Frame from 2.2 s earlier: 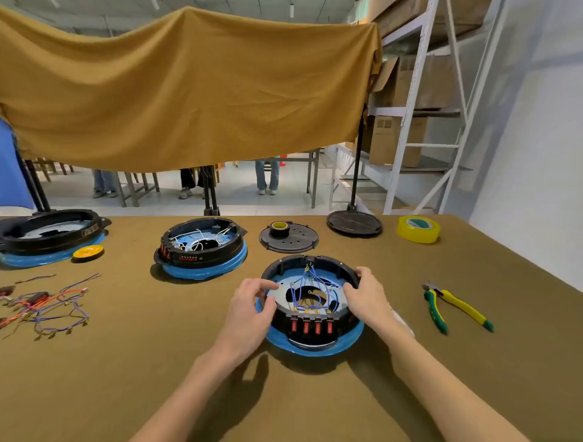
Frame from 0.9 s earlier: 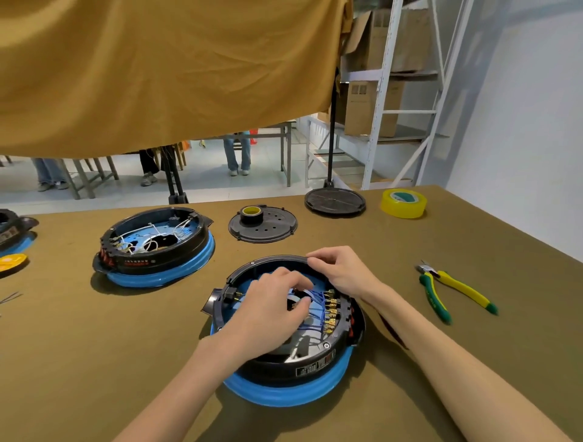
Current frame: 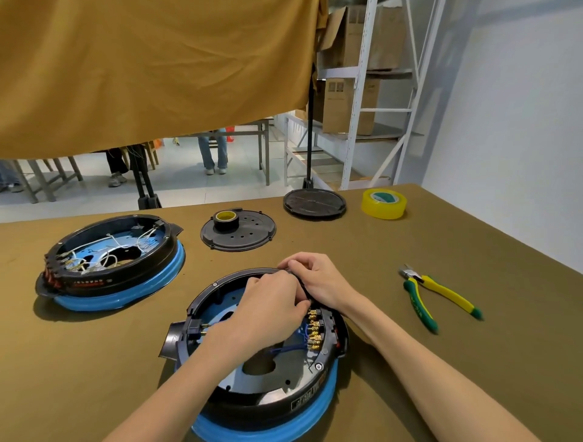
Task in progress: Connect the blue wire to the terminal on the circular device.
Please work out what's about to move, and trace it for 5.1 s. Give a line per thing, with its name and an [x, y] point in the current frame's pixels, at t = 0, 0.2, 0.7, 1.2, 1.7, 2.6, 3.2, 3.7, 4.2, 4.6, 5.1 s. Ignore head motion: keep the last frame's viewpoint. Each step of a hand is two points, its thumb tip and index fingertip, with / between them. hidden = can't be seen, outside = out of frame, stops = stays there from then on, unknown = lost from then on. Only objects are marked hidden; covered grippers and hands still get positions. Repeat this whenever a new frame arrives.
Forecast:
round black and blue device with blue wiring: [260, 351] [263, 354] [270, 374] [299, 373] [298, 372] [308, 367] stops
left hand: [307, 292]/[305, 303] [305, 294]/[305, 301] [252, 281]/[240, 278] [266, 287]/[271, 282] [258, 285]/[274, 281] [254, 289]/[263, 280] [250, 290]/[267, 287] [241, 307]/[260, 290] [235, 315]/[247, 289] stops
right hand: [292, 261]/[280, 269] [284, 263]/[273, 266] [290, 295]/[286, 282] [302, 288]/[305, 272] [275, 293]/[285, 304] [269, 297]/[274, 308] [257, 309]/[265, 311] [246, 320]/[252, 314] [246, 334]/[253, 334] [250, 335]/[255, 337] [255, 336]/[255, 338]

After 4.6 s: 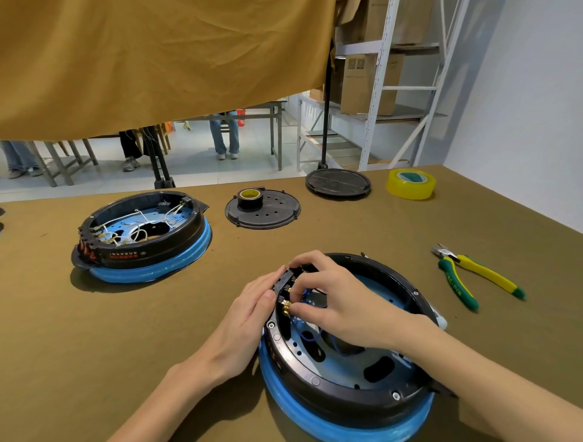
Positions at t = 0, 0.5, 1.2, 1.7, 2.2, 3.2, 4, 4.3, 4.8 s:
right hand: [290, 307]/[296, 310] [297, 308]/[297, 310] [293, 311]/[294, 311] [288, 293]/[298, 299] [293, 291]/[304, 297] [299, 295]/[308, 301] [302, 282]/[306, 288] [294, 283]/[305, 288] [299, 284]/[310, 292]

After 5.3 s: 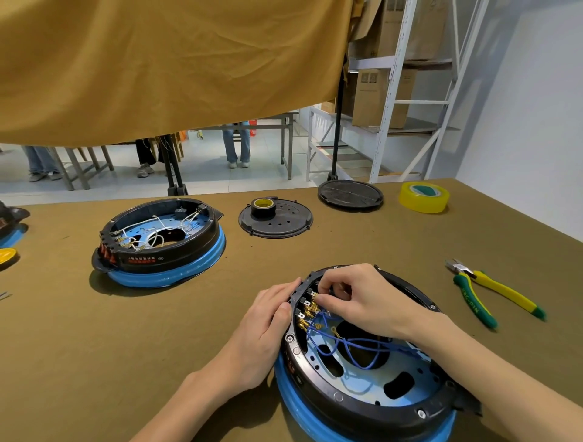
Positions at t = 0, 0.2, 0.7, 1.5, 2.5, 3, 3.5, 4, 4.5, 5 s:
short blue wire with brass connectors: hidden hidden hidden hidden hidden hidden [337, 306] [357, 278] [390, 223] [410, 267]
right hand: [315, 296]/[324, 305] [317, 297]/[326, 305] [324, 289]/[329, 289] [318, 281]/[318, 287] [321, 283]/[320, 289] [322, 284]/[319, 290] [332, 285]/[332, 295] [337, 248]/[338, 256] [395, 204]/[387, 216] [413, 248]/[410, 251]

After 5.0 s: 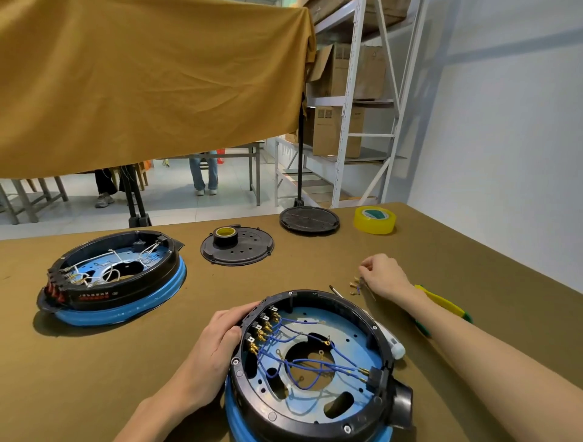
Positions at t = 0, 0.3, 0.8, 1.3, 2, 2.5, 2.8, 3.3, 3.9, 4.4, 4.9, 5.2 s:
short blue wire with brass connectors: [361, 285] [365, 286] [374, 289] stops
right hand: [362, 267]/[362, 270] [311, 268]/[303, 270] [258, 334]/[269, 337] [255, 342]/[261, 344] [263, 340]/[274, 352] [265, 340]/[272, 350] [263, 342]/[269, 352] [264, 341]/[270, 351] [261, 340]/[271, 352] [263, 340]/[282, 358] stops

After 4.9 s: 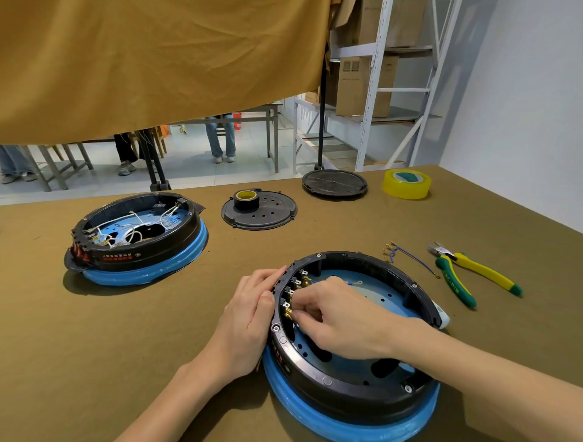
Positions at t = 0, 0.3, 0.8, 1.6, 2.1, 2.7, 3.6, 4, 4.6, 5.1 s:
short blue wire with brass connectors: hidden hidden hidden hidden hidden [314, 221] [375, 241] [403, 265] stops
right hand: [293, 308]/[313, 328] [292, 308]/[311, 327] [294, 307]/[308, 320] [296, 309]/[312, 320] [300, 315]/[313, 328] [317, 216]/[309, 228] [379, 231]/[368, 229] [308, 288]/[305, 292] [293, 295]/[300, 304] [299, 294]/[306, 303]

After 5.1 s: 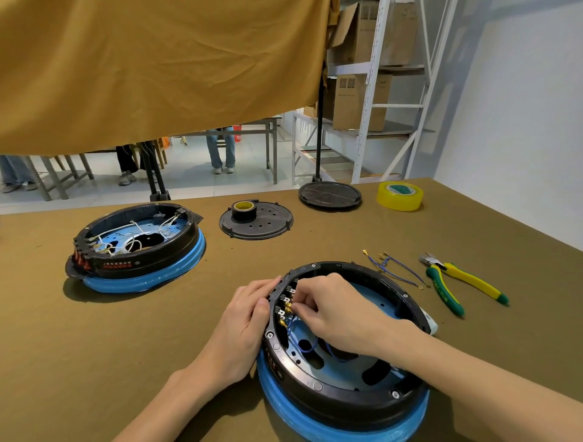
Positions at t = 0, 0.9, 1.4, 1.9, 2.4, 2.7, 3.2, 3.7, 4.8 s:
short blue wire with brass connectors: hidden [362, 244] [371, 252] [381, 262] stops
right hand: [292, 301]/[298, 310] [357, 231]/[358, 244] [362, 237]/[356, 240] [294, 294]/[296, 292] [295, 294]/[301, 301] [293, 295]/[301, 299] [295, 297]/[304, 304] stops

